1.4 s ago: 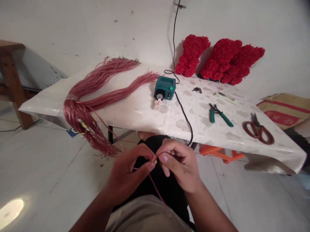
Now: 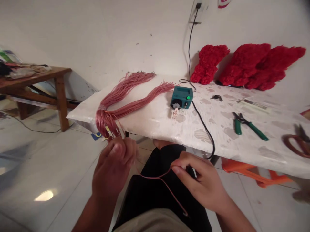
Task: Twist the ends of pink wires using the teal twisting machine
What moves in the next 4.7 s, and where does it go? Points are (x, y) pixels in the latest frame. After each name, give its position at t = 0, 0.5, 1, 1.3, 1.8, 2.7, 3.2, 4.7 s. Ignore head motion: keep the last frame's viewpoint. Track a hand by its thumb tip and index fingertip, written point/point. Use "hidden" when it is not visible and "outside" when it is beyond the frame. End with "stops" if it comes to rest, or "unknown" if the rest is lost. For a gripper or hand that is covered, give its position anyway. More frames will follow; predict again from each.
single pink wire: (154, 178) (159, 171) (163, 175) (162, 176) (161, 176) (175, 174) (173, 173) (160, 181)
left hand: (124, 141)/(121, 161) (143, 145)/(136, 167) (148, 147)/(144, 166) (152, 147)/(146, 167) unknown
right hand: (174, 166)/(174, 171) (173, 161)/(173, 165) (178, 163)/(178, 167) (179, 163)/(179, 167) (177, 164)/(176, 168) (175, 166)/(176, 171) stops

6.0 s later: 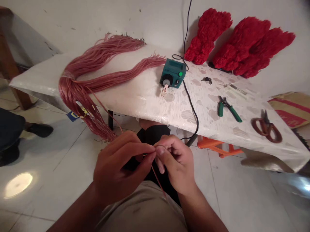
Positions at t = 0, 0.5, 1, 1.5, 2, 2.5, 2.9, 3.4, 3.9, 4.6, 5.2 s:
single pink wire: (154, 161) (152, 158) (155, 149) (155, 147) (158, 155) (159, 159) (161, 162) (160, 162) (159, 162) (147, 174) (146, 178)
left hand: (152, 152)/(158, 152) (148, 152)/(153, 152) (152, 148)/(151, 152) (152, 148)/(151, 151) (153, 154)/(154, 157) (154, 157)/(154, 162) (154, 160)/(155, 165) (153, 160)/(155, 166) (159, 160)/(152, 170) (152, 186)/(141, 184) (151, 190)/(141, 197)
right hand: (157, 146)/(157, 152) (156, 150)/(156, 153) (159, 148)/(159, 151) (158, 147)/(158, 150) (162, 161)/(156, 150) (166, 160)/(162, 164) (170, 155)/(168, 159) (162, 159)/(166, 172) (157, 167)/(161, 179) (150, 175)/(159, 183) (151, 182)/(158, 189)

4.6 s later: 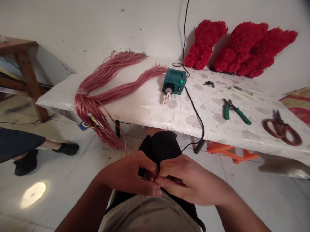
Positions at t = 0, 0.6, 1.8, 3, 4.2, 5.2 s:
single pink wire: (155, 181) (154, 186) (156, 175) (160, 127) (163, 107) (164, 104)
left hand: (161, 194)/(150, 192) (160, 198)/(151, 205) (160, 184)/(154, 193) (160, 126)/(158, 135) (162, 108)/(163, 112) (164, 106)/(165, 111)
right hand: (158, 182)/(168, 191) (160, 189)/(167, 197) (158, 178)/(169, 186) (177, 120)/(176, 123) (169, 95)/(164, 91) (169, 95)/(165, 93)

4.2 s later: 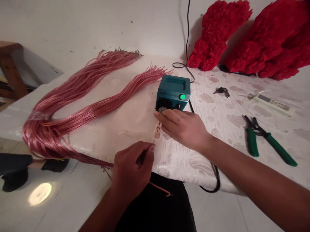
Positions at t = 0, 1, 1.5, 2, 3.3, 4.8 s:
single pink wire: (154, 142) (156, 136) (157, 136) (158, 136) (155, 135) (151, 168)
left hand: (150, 147)/(153, 152) (154, 142)/(156, 148) (153, 142)/(155, 147) (154, 141)/(155, 148) (152, 140)/(152, 149) (147, 170)/(153, 178)
right hand: (164, 120)/(157, 114) (164, 121)/(158, 117) (167, 120)/(158, 113) (165, 121)/(161, 120) (184, 96)/(184, 91) (156, 170)/(151, 170)

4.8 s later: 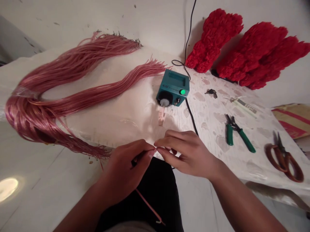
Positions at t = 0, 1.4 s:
single pink wire: (155, 149) (160, 158)
left hand: (151, 150)/(156, 157) (152, 164)/(159, 160)
right hand: (161, 149)/(155, 150) (164, 163)/(158, 177)

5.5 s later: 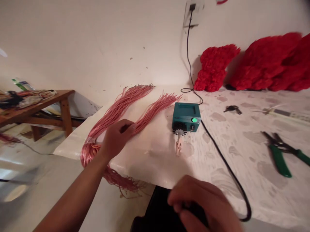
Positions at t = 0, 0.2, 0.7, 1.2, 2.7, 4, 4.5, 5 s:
single pink wire: (132, 127) (122, 137) (135, 163) (138, 176) (172, 219) (173, 211) (176, 211) (177, 213)
left hand: (135, 126)/(135, 129) (123, 139)/(124, 143) (126, 156)/(137, 152) (138, 162)/(153, 164) (167, 224)/outside (168, 212)/(172, 211) (171, 211)/(177, 210) (171, 210)/(176, 216)
right hand: (172, 199)/(165, 195) (150, 150)/(146, 142) (123, 175)/(127, 193) (126, 226)/(128, 222) (181, 221)/outside (179, 211)/(167, 213) (180, 214)/(176, 218) (178, 214)/(176, 220)

